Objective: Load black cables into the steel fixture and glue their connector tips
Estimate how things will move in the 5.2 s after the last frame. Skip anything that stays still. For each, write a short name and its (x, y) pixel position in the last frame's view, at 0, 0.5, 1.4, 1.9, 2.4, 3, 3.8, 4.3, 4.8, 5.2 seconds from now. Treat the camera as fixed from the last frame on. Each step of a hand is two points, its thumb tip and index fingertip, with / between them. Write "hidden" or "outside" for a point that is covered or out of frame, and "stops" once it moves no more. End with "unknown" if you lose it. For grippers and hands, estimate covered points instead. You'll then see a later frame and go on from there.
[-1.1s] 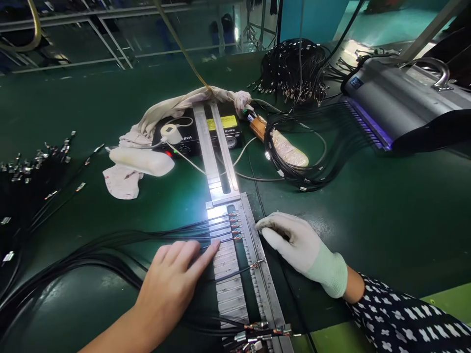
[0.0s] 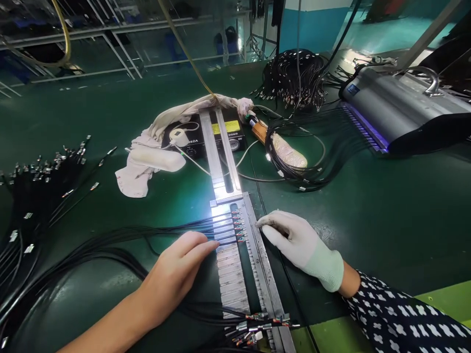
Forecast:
black cable with metal connector: hidden hidden hidden hidden (206, 308) (219, 255) (218, 248) (218, 242) stops
black cable with metal connector: hidden hidden hidden hidden hidden hidden hidden (191, 328) (194, 302) (216, 277)
left hand: (200, 255)/(220, 246) (196, 270)/(222, 248) (224, 263)/(240, 240) (224, 266)/(235, 243) (194, 318)/(201, 324) (206, 271)/(225, 259) (204, 277)/(223, 254) (190, 327)/(195, 320) (189, 311)/(192, 306) (208, 288)/(218, 285)
right hand: (265, 227)/(258, 230) (265, 228)/(258, 230) (265, 227)/(259, 230) (264, 227)/(257, 228) (267, 233)/(260, 234) (268, 231)/(260, 233) (254, 234)/(252, 220) (254, 235)/(249, 228) (282, 267)/(266, 246) (284, 292)/(273, 282)

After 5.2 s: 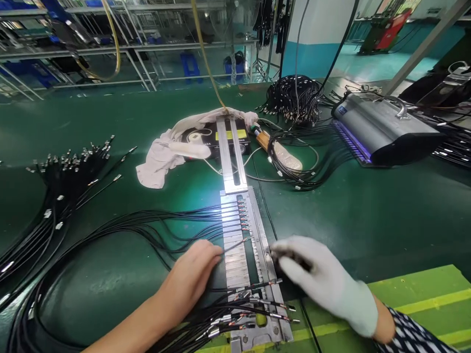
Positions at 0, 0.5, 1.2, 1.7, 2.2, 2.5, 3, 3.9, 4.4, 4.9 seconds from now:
black cable with metal connector: (223, 252) (226, 235) stops
black cable with metal connector: hidden hidden hidden hidden (219, 293) (223, 244) (225, 243) (230, 238) (225, 241) (225, 241)
bundle of black cables: (195, 326) (195, 326) (195, 326) (195, 326) (195, 326) (195, 326) (195, 326) (195, 326) outside (156, 324)
left hand: (216, 261)/(225, 259) (212, 239)/(229, 235) (211, 240)/(229, 234) (207, 252)/(226, 236) (216, 289)/(223, 292) (217, 250)/(226, 245) (210, 254)/(227, 242) (235, 247)/(250, 238) outside/(149, 342) (156, 320)/(166, 319)
right hand: (280, 260)/(271, 254) (275, 217)/(267, 218) (273, 218)/(266, 219) (274, 218)/(266, 220) (274, 220)/(267, 222) (275, 220)/(266, 222) (274, 219)/(266, 221) (273, 218)/(266, 219) (276, 241)/(264, 228) (269, 342)/(258, 338)

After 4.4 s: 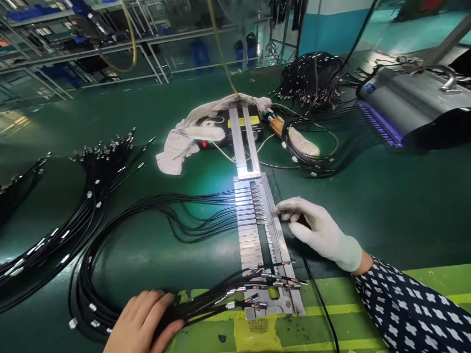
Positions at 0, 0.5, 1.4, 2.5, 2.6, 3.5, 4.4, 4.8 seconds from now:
bundle of black cables: (169, 314) (179, 286) (130, 286) stops
black cable with metal connector: hidden hidden (210, 245) (237, 230) (239, 227) stops
black cable with metal connector: hidden hidden hidden hidden hidden hidden (214, 264) (234, 247)
left hand: (177, 323)/(174, 299) (180, 283)/(188, 283) (208, 254)/(209, 250) (226, 239)/(238, 233) (225, 238)/(241, 229) (222, 239)/(242, 229) (210, 266)/(208, 273) (231, 255)/(236, 249)
right hand: (289, 224)/(277, 210) (280, 308)/(270, 305) (286, 211)/(281, 215) (286, 210)/(279, 214) (285, 209)/(278, 213) (284, 210)/(277, 212) (268, 287)/(272, 276) (284, 226)/(277, 228)

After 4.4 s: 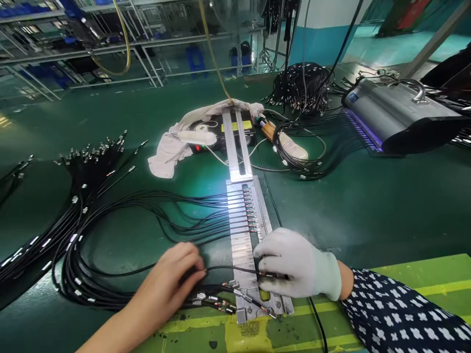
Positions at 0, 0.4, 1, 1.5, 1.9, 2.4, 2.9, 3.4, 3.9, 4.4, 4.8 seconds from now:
black cable with metal connector: (205, 269) (226, 251) (229, 239) stops
black cable with metal connector: hidden hidden hidden hidden hidden (213, 285) (238, 257) (218, 254) (235, 245) stops
left hand: (201, 271)/(199, 278) (223, 259)/(228, 253) (225, 242)/(228, 248) (224, 244)/(233, 243) (216, 249)/(236, 238) (214, 285)/(220, 283) (241, 262)/(243, 261) (211, 265)/(216, 252) (235, 248)/(239, 249) (228, 249)/(246, 243) (223, 259)/(240, 246)
right hand: (259, 289)/(263, 278) (274, 228)/(267, 229) (276, 213)/(270, 218) (275, 213)/(270, 217) (274, 213)/(269, 218) (276, 221)/(271, 228) stops

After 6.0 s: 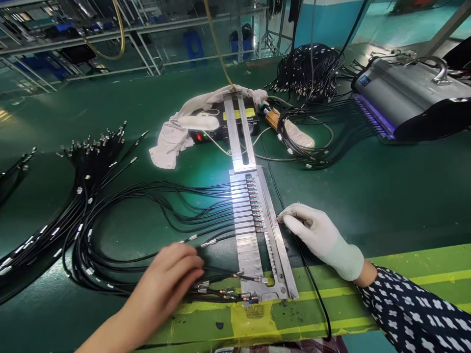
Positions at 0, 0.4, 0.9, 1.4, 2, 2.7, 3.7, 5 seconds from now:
black cable with metal connector: (202, 267) (216, 258) (241, 238) (240, 239) stops
black cable with metal connector: hidden hidden (238, 275) (238, 275) (219, 279) (241, 246) (242, 245) (238, 246)
left hand: (196, 272)/(203, 269) (213, 259)/(224, 257) (238, 241)/(244, 241) (226, 249)/(247, 238) (214, 282)/(218, 283) (227, 258)/(245, 249) (227, 261)/(246, 245) (195, 314)/(202, 317)
right hand: (284, 217)/(281, 225) (284, 220)/(281, 229) (283, 218)/(280, 226) (288, 239)/(268, 235) (287, 240)/(273, 239) (285, 235)/(273, 235) (285, 229)/(274, 232) (289, 237)/(278, 242)

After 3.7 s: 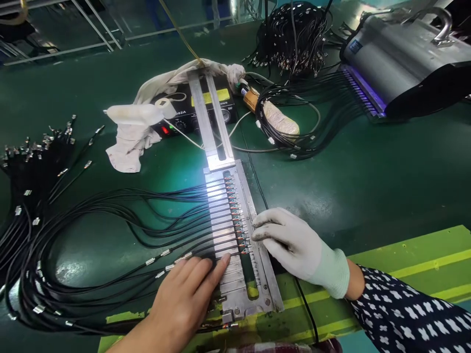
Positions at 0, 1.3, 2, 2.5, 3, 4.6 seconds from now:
black cable with metal connector: hidden (181, 318) (216, 274) (222, 265) stops
black cable with metal connector: hidden hidden (201, 306) (201, 306) (201, 306) (144, 299)
left hand: (205, 279)/(226, 258) (167, 351)/(177, 351) (194, 291)/(215, 277) (201, 286)/(222, 269) (194, 283)/(222, 265) (122, 338)/(132, 307)
right hand: (267, 238)/(255, 243) (272, 246)/(260, 252) (271, 244)/(258, 249) (270, 243)/(259, 248) (270, 240)/(258, 245) (274, 253)/(262, 259)

